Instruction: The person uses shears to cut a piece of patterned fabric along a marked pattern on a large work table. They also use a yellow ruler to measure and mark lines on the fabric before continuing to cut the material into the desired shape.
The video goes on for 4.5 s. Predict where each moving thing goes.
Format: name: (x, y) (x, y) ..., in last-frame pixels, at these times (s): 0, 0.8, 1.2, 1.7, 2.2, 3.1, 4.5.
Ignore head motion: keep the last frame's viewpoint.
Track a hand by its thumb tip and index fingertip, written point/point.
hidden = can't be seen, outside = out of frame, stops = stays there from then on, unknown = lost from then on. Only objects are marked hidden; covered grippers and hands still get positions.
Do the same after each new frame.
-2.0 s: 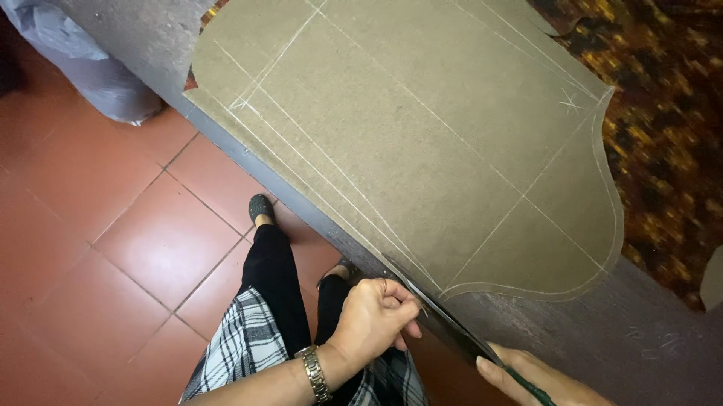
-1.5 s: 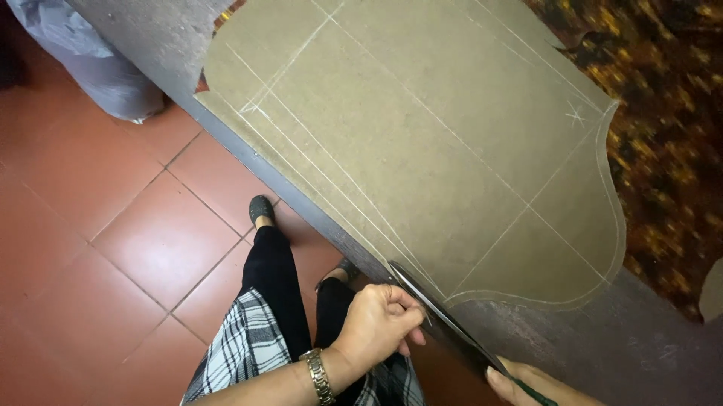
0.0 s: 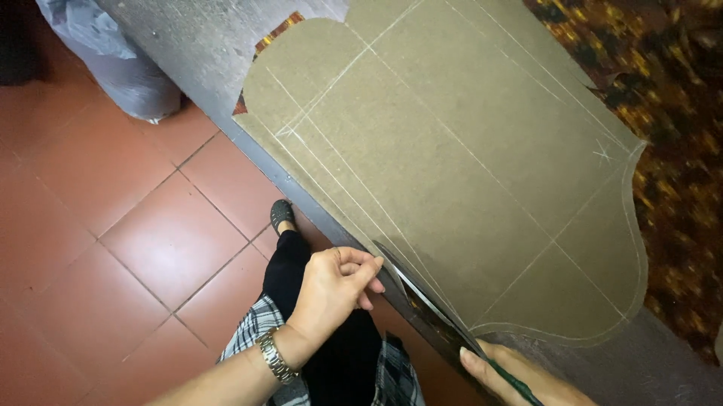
large green-handled shears: (454, 329) (449, 319) (431, 303) (429, 297) (409, 275) (379, 245) (340, 214)
narrow olive fabric strip: (367, 245) (359, 239) (356, 237) (353, 235) (345, 223) (335, 214) (295, 176)
left hand: (383, 258)/(380, 271) (376, 258)/(379, 268) (376, 258)/(378, 268) (377, 259)/(380, 268) (376, 258)/(378, 268) (376, 263)/(379, 268) (305, 180)/(306, 194)
right hand: (458, 345)/(444, 341) (453, 335)/(447, 331) (433, 343)/(433, 309) (430, 314)/(424, 302) (404, 286)/(404, 295) (372, 249)/(385, 278) (331, 219)/(351, 258)

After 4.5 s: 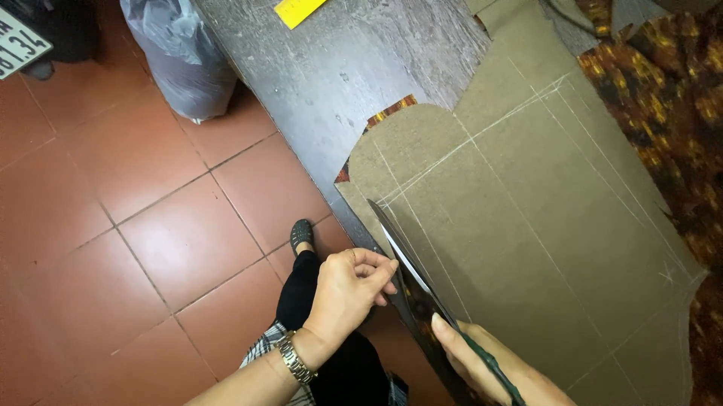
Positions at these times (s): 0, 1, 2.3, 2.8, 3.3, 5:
large green-handled shears: (436, 309) (434, 310) (430, 265) (462, 294) (489, 319) (271, 317)
narrow olive fabric strip: (386, 254) (393, 283) (346, 212) outside outside outside
left hand: (397, 261)/(395, 273) (413, 327)/(398, 320) (351, 237)/(331, 238) outside outside (371, 154)/(392, 168)
right hand: (429, 314)/(443, 357) (441, 321)/(442, 365) (425, 301)/(420, 295) unknown

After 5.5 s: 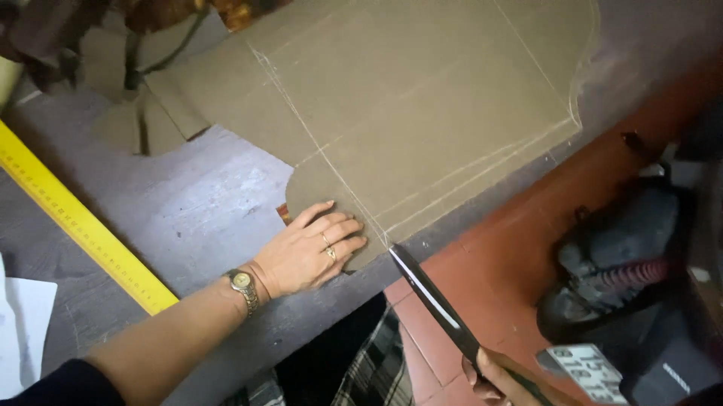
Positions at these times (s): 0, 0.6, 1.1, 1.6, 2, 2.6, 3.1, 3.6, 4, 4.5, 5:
large green-handled shears: (465, 338) (434, 369) (404, 359) (396, 366) (388, 374) (386, 366) (399, 357) (405, 355) (409, 357) (403, 345) (408, 347)
left hand: (349, 255)/(366, 238) (349, 269)/(370, 250) (341, 266)/(358, 259) (343, 264)/(360, 254) (339, 267)/(358, 256) (338, 266)/(357, 255) (337, 267)/(357, 254) (338, 266)/(359, 254) (339, 266)/(359, 253) stops
right hand: (476, 346)/(472, 382) (454, 368)/(431, 405) outside/(399, 368) (395, 388)/(398, 360) (377, 387)/(371, 380) (379, 377)/(360, 402) (387, 368)/(383, 396) (392, 363)/(390, 392) (392, 359)/(393, 387) (386, 338)/(385, 341) (401, 348)/(393, 340)

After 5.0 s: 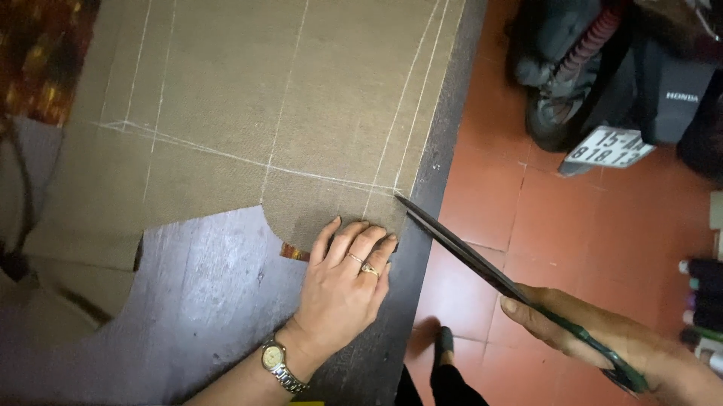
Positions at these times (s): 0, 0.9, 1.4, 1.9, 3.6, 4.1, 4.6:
large green-handled shears: (506, 286) (500, 222) (499, 215) (503, 218) (473, 211) (474, 212) (457, 213)
left hand: (388, 265)/(393, 238) (394, 281)/(394, 240) (397, 279)/(397, 235) (398, 287)/(398, 243) (392, 277)/(398, 244) (395, 282)/(398, 248) (395, 282)/(399, 252)
right hand: (505, 295)/(484, 289) (529, 223)/(510, 229) (517, 240)/(513, 232) (525, 203)/(527, 233) (490, 226)/(503, 232) (499, 228)/(495, 234) (501, 258)/(483, 251)

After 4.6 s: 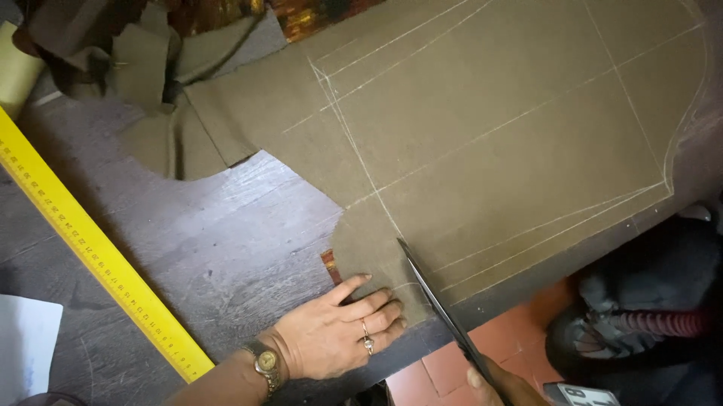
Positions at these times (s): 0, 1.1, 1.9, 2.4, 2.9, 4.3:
large green-handled shears: (461, 338) (455, 324) (447, 310) (438, 299) (431, 291) (412, 265)
left hand: (381, 343)/(405, 325) (361, 297)/(384, 271) (352, 245)/(350, 194) (353, 250)/(352, 198) (353, 249)/(351, 197) (350, 237)/(339, 185)
right hand: (460, 405)/(452, 385) (463, 343)/(450, 375) (447, 371)/(441, 348) unknown

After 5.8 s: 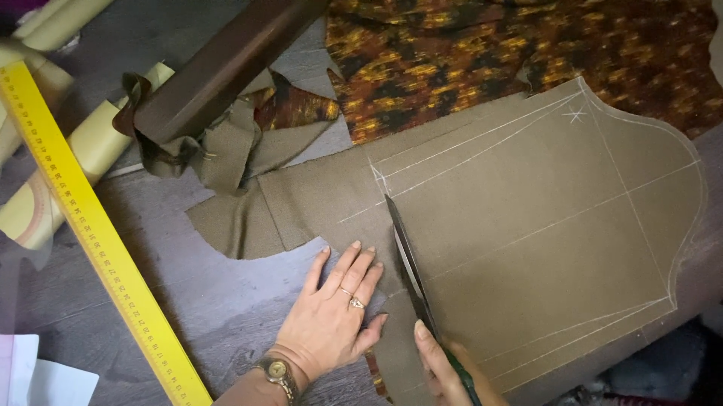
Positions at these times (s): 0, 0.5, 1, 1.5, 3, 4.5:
large green-handled shears: (424, 312) (423, 310) (417, 295) (416, 295) (454, 258) (533, 235)
left hand: (386, 319)/(379, 267) (387, 319)/(380, 268) (387, 319)/(380, 267) (385, 320)/(379, 268) (385, 317)/(378, 269) (381, 216)/(378, 196)
right hand: (422, 331)/(407, 337) (416, 320)/(424, 364) (409, 304)/(436, 356) (404, 299)/(432, 345) (432, 258)/(480, 299) (555, 249)/(553, 286)

